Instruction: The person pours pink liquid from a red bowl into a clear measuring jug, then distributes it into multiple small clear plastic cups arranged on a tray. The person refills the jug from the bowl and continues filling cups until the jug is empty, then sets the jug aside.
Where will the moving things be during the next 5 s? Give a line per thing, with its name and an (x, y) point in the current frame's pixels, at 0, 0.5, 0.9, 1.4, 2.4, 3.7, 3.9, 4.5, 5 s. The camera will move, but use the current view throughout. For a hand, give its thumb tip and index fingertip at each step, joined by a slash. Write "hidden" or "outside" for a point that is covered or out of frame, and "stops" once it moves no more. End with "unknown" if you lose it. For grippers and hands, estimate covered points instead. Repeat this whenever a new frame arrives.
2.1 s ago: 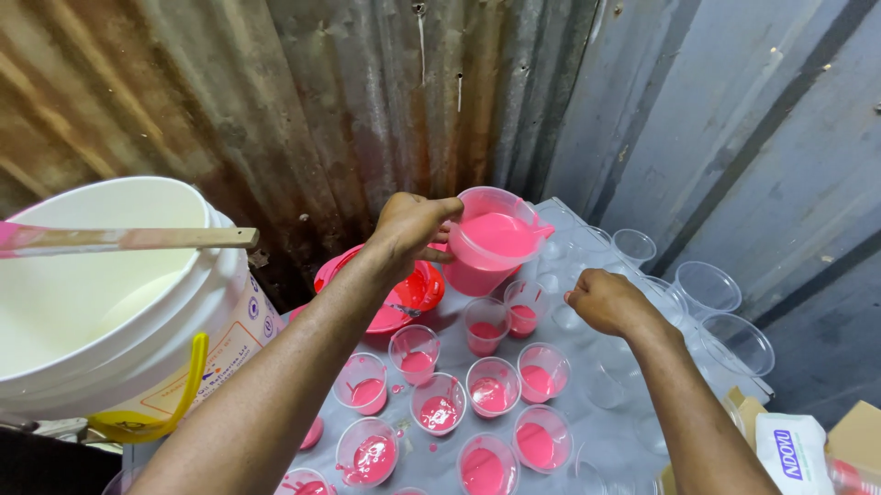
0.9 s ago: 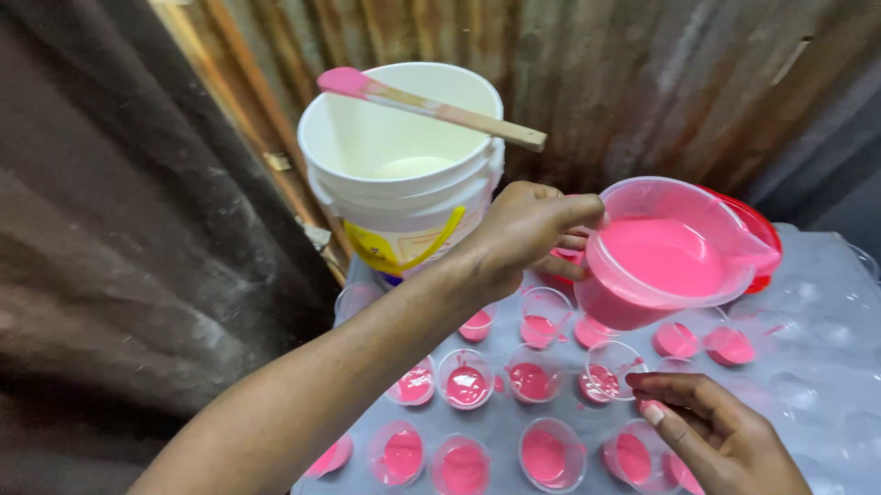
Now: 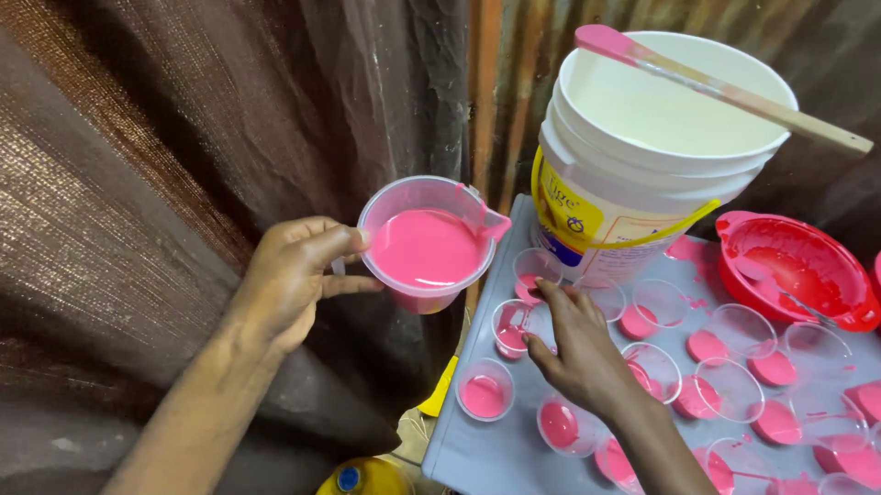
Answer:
clear plastic measuring jug: (428, 245) (406, 249) (386, 257) (387, 260) (407, 258) (398, 253) (395, 246) (402, 236) (423, 235)
left hand: (364, 241)/(362, 252) (341, 248)/(339, 262) (317, 261)/(319, 272) (319, 263)/(323, 277) (339, 260)/(340, 274) (337, 254)/(329, 278) (335, 252)/(323, 269) (350, 242)/(345, 236) (375, 243)/(381, 244)
right hand: (527, 340)/(535, 284) (494, 432)/(484, 386) (599, 419)/(577, 380) (627, 342)/(619, 300) outside/(675, 454) (808, 396)/(804, 348) (865, 429)/(839, 383) outside outside

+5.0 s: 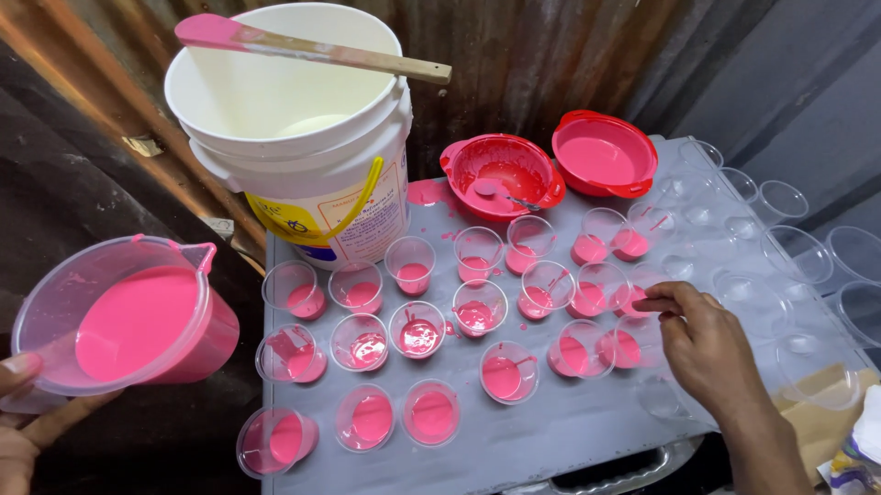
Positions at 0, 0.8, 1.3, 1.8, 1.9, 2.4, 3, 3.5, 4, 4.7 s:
clear plastic measuring jug: (127, 316) (138, 314) (171, 308) (394, 261) (451, 257) (639, 307) (712, 313) (730, 309) (725, 301) (721, 295)
left hand: (42, 366)/(66, 356) (52, 357)/(73, 351) (78, 338)/(101, 336) (315, 260)/(321, 275) (370, 244)/(378, 264) (593, 256)/(583, 264) (694, 272)/(675, 268) (705, 266)/(688, 259) (701, 259)/(686, 254) (681, 247)/(666, 246)
right hand: (673, 324)/(646, 300) (650, 261)/(623, 235) (682, 259)/(693, 228) (764, 364)/(802, 337) (762, 396)/(808, 368) (685, 442)/(748, 408) (664, 445)/(720, 413) (669, 443)/(718, 411) (663, 440)/(708, 410) (639, 445)/(691, 417)

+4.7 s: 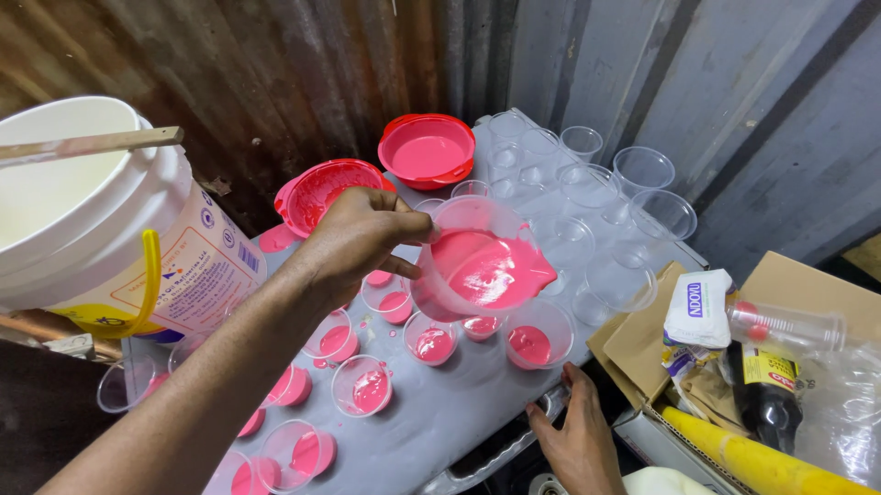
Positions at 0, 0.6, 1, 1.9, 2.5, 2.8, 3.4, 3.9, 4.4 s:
clear plastic measuring jug: (478, 261) (485, 232) (496, 201) (508, 185) (507, 185) (505, 179) (496, 165) (521, 143) (543, 137)
left hand: (431, 232)/(416, 235) (443, 191)/(443, 201) (489, 160)/(462, 160) (508, 152)/(490, 158) (508, 149)/(484, 152) (492, 145)/(476, 147) (487, 120)/(472, 127) (515, 99)/(498, 106) (558, 105)/(538, 102)
right hand: (532, 410)/(570, 365) (533, 412)/(566, 366) (528, 410)/(562, 366) (528, 411)/(562, 366) (528, 412)/(562, 367) (529, 413)/(562, 367) (527, 415)/(562, 368) (524, 419)/(559, 370) (514, 414)/(556, 373)

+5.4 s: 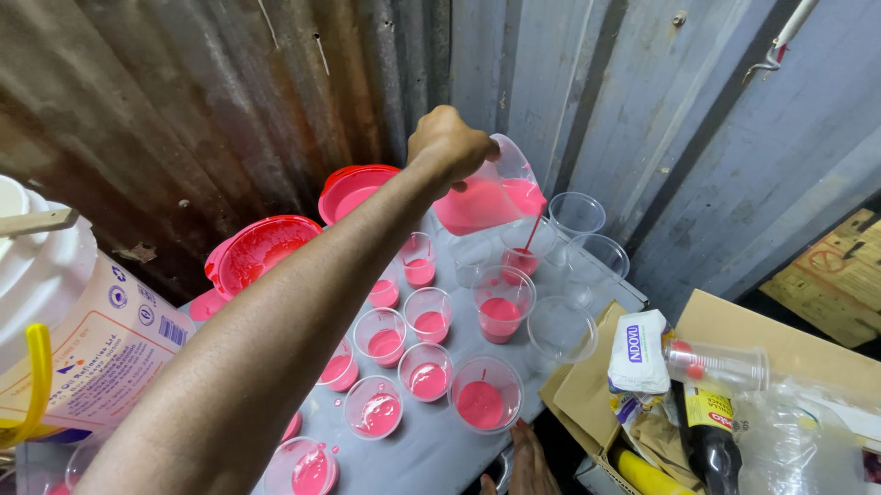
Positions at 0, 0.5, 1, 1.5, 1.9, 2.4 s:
clear plastic measuring jug: (489, 190) (481, 187) (475, 184) (481, 196) (509, 261) (528, 277)
left hand: (496, 154)/(470, 151) (472, 152)/(445, 148) (459, 145)/(445, 150) (470, 157)/(458, 161) (527, 229)/(509, 215) (541, 238)/(538, 221)

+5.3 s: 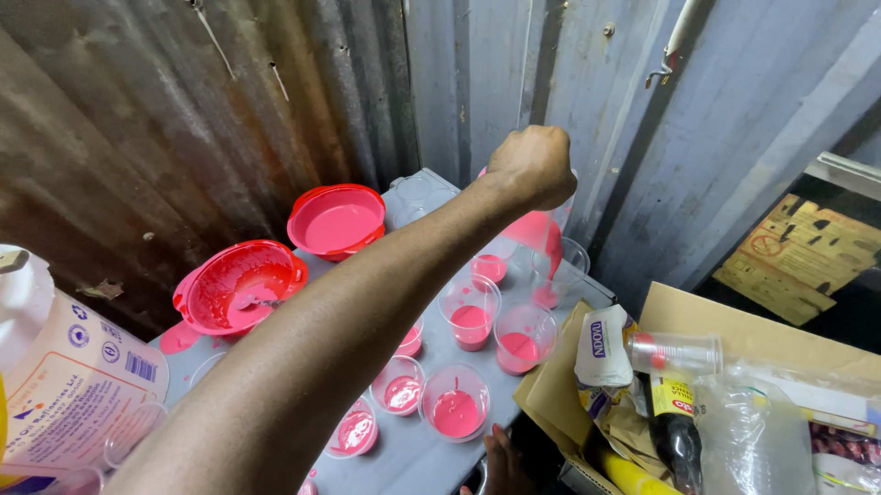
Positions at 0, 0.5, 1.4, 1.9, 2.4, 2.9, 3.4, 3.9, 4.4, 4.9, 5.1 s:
clear plastic measuring jug: (534, 213) (533, 202) (552, 196) (574, 199) (572, 201) (550, 216) (528, 209) (533, 199) (563, 202) (571, 223) (572, 219)
left hand: (558, 176)/(550, 174) (561, 181)/(573, 180) (593, 197)/(604, 205) (612, 229)/(607, 226) (582, 227)/(592, 235) (538, 210)/(531, 204) (515, 193)/(489, 194) (534, 212)/(532, 199) (557, 238)/(570, 232) (565, 258)/(568, 258) (555, 256)/(568, 256)

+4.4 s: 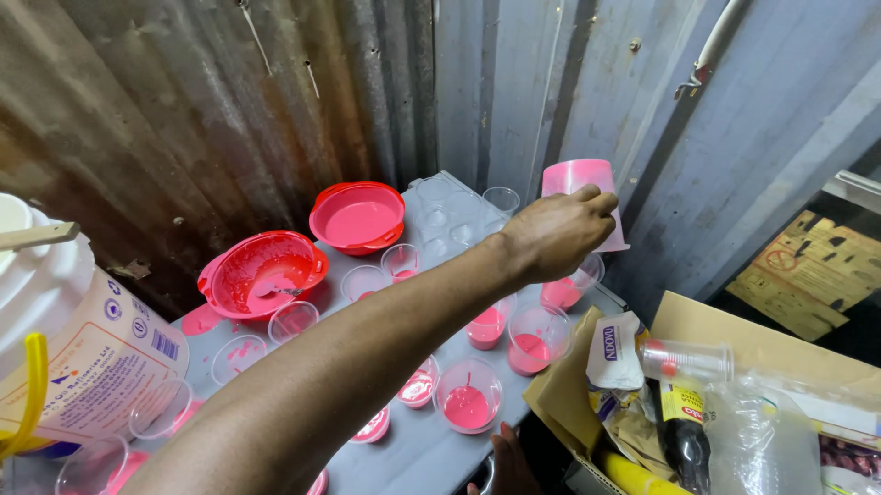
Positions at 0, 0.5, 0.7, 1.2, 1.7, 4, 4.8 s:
clear plastic measuring jug: (584, 206) (590, 227) (592, 223) (583, 210) (557, 208) (395, 127) (428, 163)
left hand: (576, 241)/(589, 235) (584, 260)/(586, 260) (573, 258)/(586, 258) (573, 231)/(569, 226) (544, 198)/(528, 193) (372, 130)/(368, 131) (403, 165)/(407, 169)

